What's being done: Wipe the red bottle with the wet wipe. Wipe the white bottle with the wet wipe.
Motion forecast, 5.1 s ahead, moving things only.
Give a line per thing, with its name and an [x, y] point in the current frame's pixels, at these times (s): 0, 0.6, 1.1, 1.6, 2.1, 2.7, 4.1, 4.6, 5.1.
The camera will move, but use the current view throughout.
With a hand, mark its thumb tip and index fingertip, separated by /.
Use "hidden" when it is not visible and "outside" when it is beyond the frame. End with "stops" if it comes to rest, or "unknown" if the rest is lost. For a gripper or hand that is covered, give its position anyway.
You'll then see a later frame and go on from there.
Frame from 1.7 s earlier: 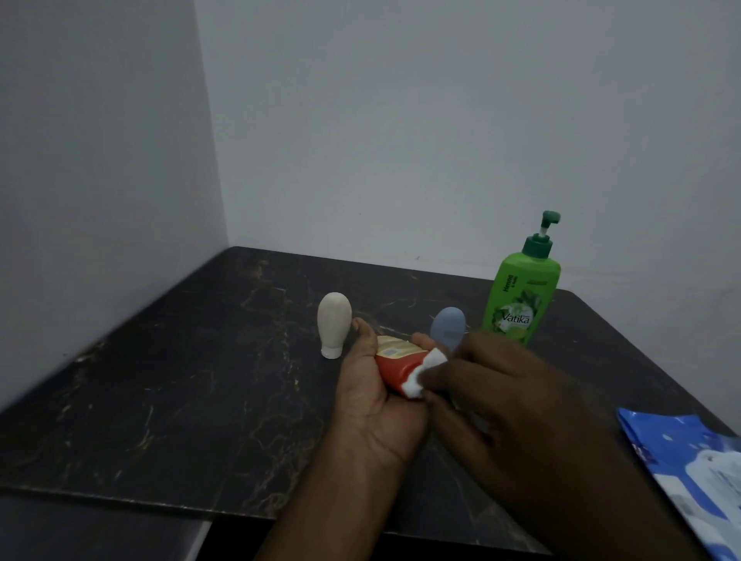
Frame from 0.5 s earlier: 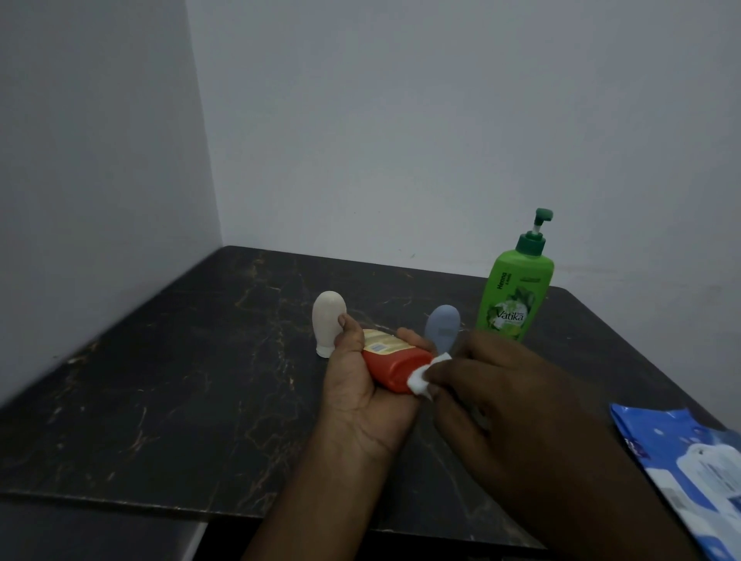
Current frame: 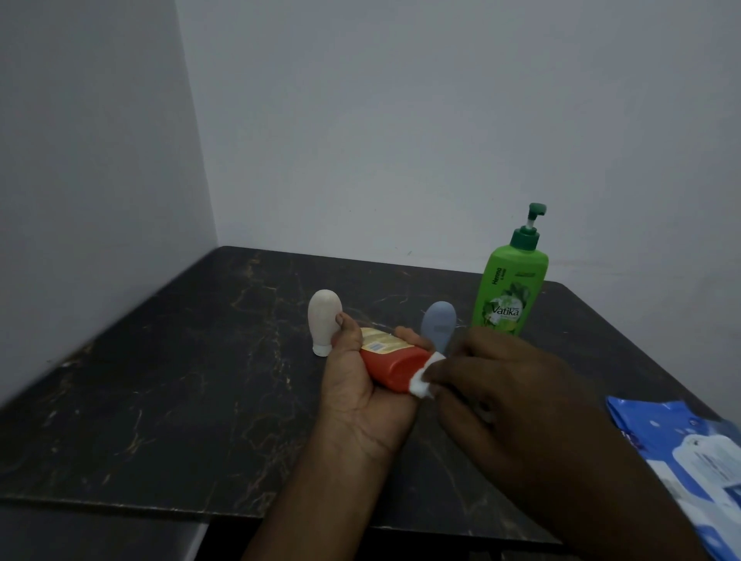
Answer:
red shampoo bottle: [387, 356] [391, 353] [392, 335] [402, 308] [391, 307] [393, 305] [402, 270] stops
small white bottle: [324, 319] [324, 319] [324, 319] [324, 319] [324, 319] [324, 319] [331, 322] [338, 320] [531, 295]
white wet wipe: [424, 377] [422, 383] [511, 319] [553, 308] [554, 310] [537, 316] [536, 324] [507, 323] [527, 279]
left hand: [364, 302]/[393, 321] [375, 305]/[402, 325] [403, 300]/[400, 308] [408, 315]/[400, 289] [395, 309]/[390, 283] [396, 312]/[393, 286] [345, 361]/[299, 274] [345, 373]/[316, 324] [504, 354]/[470, 287]
right hand: [427, 394]/[417, 396] [428, 406]/[409, 402] [525, 349]/[511, 333] [578, 334]/[558, 318] [577, 343]/[558, 326] [555, 358]/[540, 338] [556, 372]/[533, 348] [524, 355]/[510, 332] [558, 307]/[555, 278]

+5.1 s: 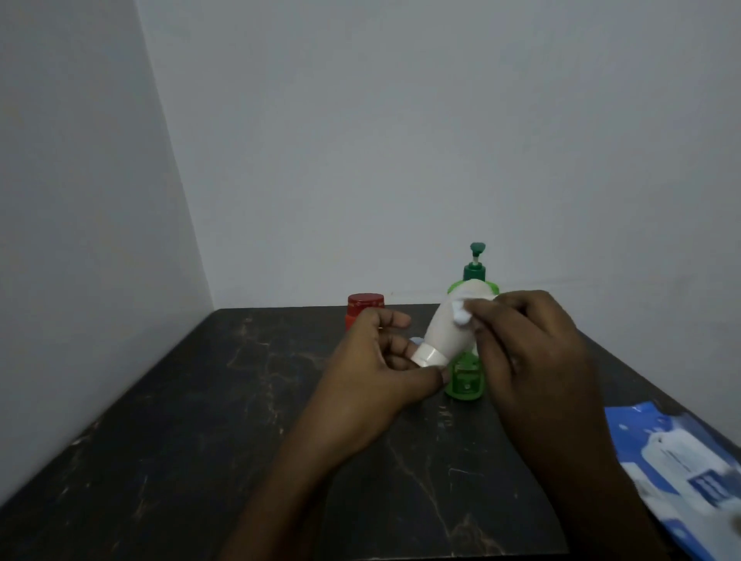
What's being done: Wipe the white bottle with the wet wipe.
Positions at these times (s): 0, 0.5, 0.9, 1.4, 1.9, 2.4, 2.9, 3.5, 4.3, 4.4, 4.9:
small white bottle: [449, 327] [426, 325] [433, 337] [430, 327] [426, 329] [421, 326] [426, 330] [431, 333] [436, 349] [437, 350] [442, 333]
white wet wipe: [462, 311] [474, 307] [450, 348] [419, 355] [416, 353] [416, 343] [432, 332] [417, 370] [467, 320] [478, 324] [488, 334]
left hand: [447, 378]/[415, 324] [427, 377]/[408, 348] [439, 388]/[418, 355] [432, 382]/[410, 353] [432, 381]/[408, 351] [431, 380]/[406, 352] [437, 383]/[412, 354] [433, 381]/[414, 362] [440, 397]/[421, 365] [439, 398]/[418, 365] [437, 390]/[410, 364]
right hand: [490, 331]/[483, 308] [483, 315]/[487, 289] [471, 347]/[454, 327] [446, 360]/[427, 346] [446, 359]/[426, 343] [445, 355]/[428, 337] [455, 348]/[438, 327] [441, 376]/[420, 365] [485, 326]/[473, 307] [489, 323]/[479, 301] [491, 323]/[488, 308]

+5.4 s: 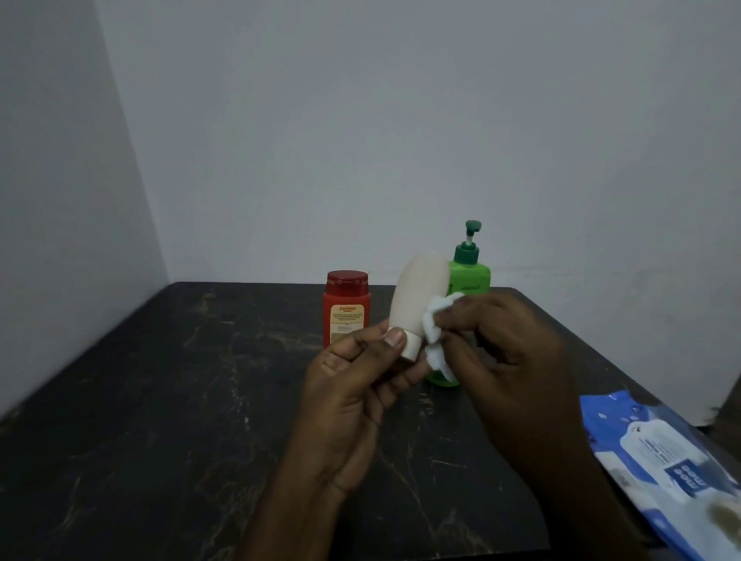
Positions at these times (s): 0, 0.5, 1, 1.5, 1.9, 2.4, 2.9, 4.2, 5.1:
small white bottle: [417, 303] [431, 309] [457, 325] [457, 324] [427, 348] [403, 351] [424, 349] [402, 333] [402, 327]
white wet wipe: [437, 327] [452, 321] [492, 297] [494, 299] [455, 298] [415, 309] [450, 302] [441, 303] [396, 348]
left hand: [400, 340]/[411, 333] [419, 347]/[426, 340] [441, 374]/[433, 349] [433, 374]/[432, 342] [395, 361]/[435, 356] [390, 330]/[428, 366] [398, 336]/[429, 364] [382, 325]/[447, 350] [372, 324]/[427, 346]
right hand: [445, 334]/[439, 324] [475, 324]/[458, 307] [517, 308]/[503, 281] [516, 303]/[501, 278] [470, 315]/[463, 292] [429, 340]/[419, 316] [470, 325]/[462, 298] [458, 325]/[446, 299] [415, 366]/[394, 348]

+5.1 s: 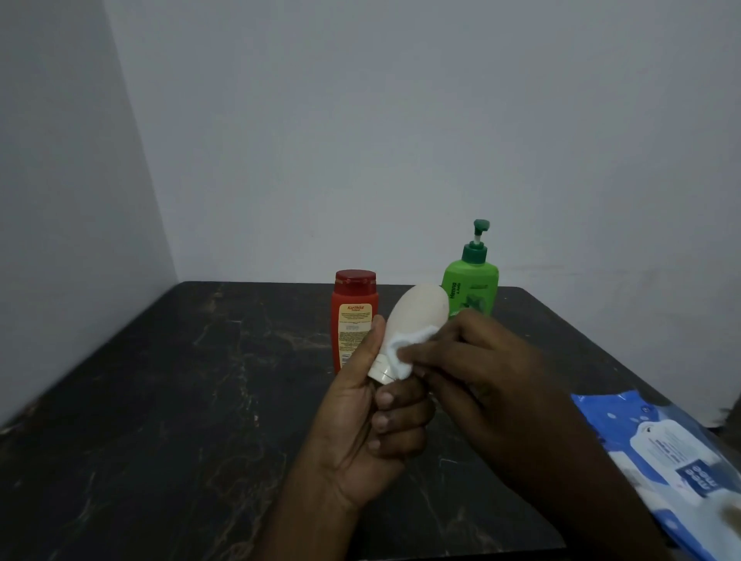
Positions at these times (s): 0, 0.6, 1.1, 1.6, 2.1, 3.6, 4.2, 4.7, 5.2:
small white bottle: [412, 326] [439, 320] [443, 319] [437, 310] [446, 319] [436, 315] [427, 324] [418, 335] [427, 353]
white wet wipe: [406, 347] [431, 327] [484, 291] [427, 326] [427, 325] [477, 340] [469, 337] [428, 323] [432, 321]
left hand: [382, 323]/[437, 345] [426, 355]/[444, 320] [455, 377]/[428, 332] [436, 363]/[412, 346] [434, 365]/[414, 351] [437, 374]/[399, 357] [419, 346]/[438, 341] [405, 350]/[439, 345] [432, 351]/[462, 367]
right hand: [426, 365]/[404, 346] [456, 354]/[432, 329] [505, 310]/[499, 283] [449, 347]/[430, 321] [449, 346]/[431, 319] [482, 320]/[465, 315] [480, 307]/[469, 299] [443, 342]/[431, 314] [453, 342]/[435, 317]

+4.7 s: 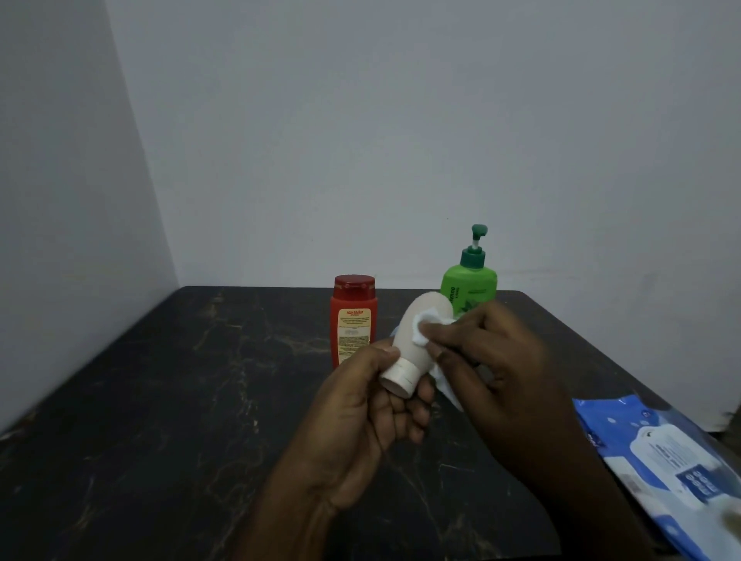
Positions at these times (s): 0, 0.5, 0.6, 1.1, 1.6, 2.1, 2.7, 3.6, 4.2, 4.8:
small white bottle: [415, 341] [424, 359] [422, 363] [445, 359] [428, 328] [372, 315] [383, 330] [381, 332] [366, 324] [367, 326]
white wet wipe: [425, 329] [428, 327] [429, 327] [496, 342] [471, 344] [483, 327] [419, 321] [424, 318] [433, 321] [429, 340]
left hand: [402, 357]/[436, 351] [429, 357]/[458, 374] [433, 360]/[456, 358] [426, 372]/[444, 343] [400, 339]/[422, 334] [374, 326]/[394, 316] [394, 334]/[410, 315] [386, 333]/[398, 317] [390, 337]/[370, 300] [397, 340]/[371, 298]
right hand: [440, 348]/[428, 320] [450, 348]/[432, 323] [448, 351]/[427, 325] [495, 318]/[483, 303] [471, 324]/[463, 308] [497, 310]/[496, 288] [443, 344]/[429, 318] [446, 343]/[430, 311] [459, 337]/[441, 308] [458, 347]/[430, 327]

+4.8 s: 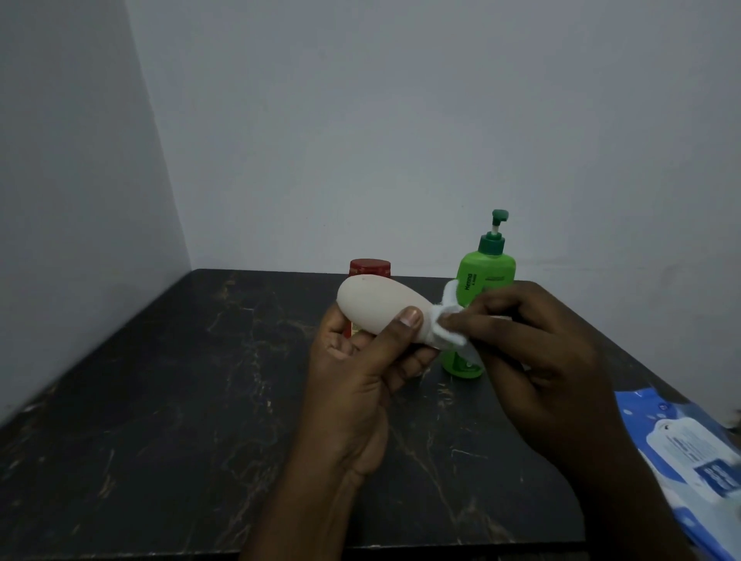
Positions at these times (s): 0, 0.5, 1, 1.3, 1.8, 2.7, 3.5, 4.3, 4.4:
small white bottle: [388, 308] [395, 310] [401, 316] [390, 322] [396, 339] [384, 332] [377, 320] [396, 317] [392, 319]
white wet wipe: [449, 324] [455, 319] [456, 358] [436, 358] [439, 312] [423, 334] [421, 348] [457, 324] [454, 335]
left hand: [419, 323]/[392, 280] [422, 326]/[397, 282] [422, 320]/[409, 307] [406, 324]/[406, 313] [435, 339]/[446, 326] [417, 327]/[415, 323] [397, 321]/[411, 309] [408, 314]/[411, 298] [405, 314]/[407, 300]
right hand: [479, 332]/[452, 310] [484, 328]/[454, 303] [462, 329]/[444, 312] [445, 329]/[438, 319] [443, 333]/[453, 303] [432, 337]/[437, 310] [448, 333]/[439, 315] [476, 323]/[459, 293] [469, 328]/[451, 302]

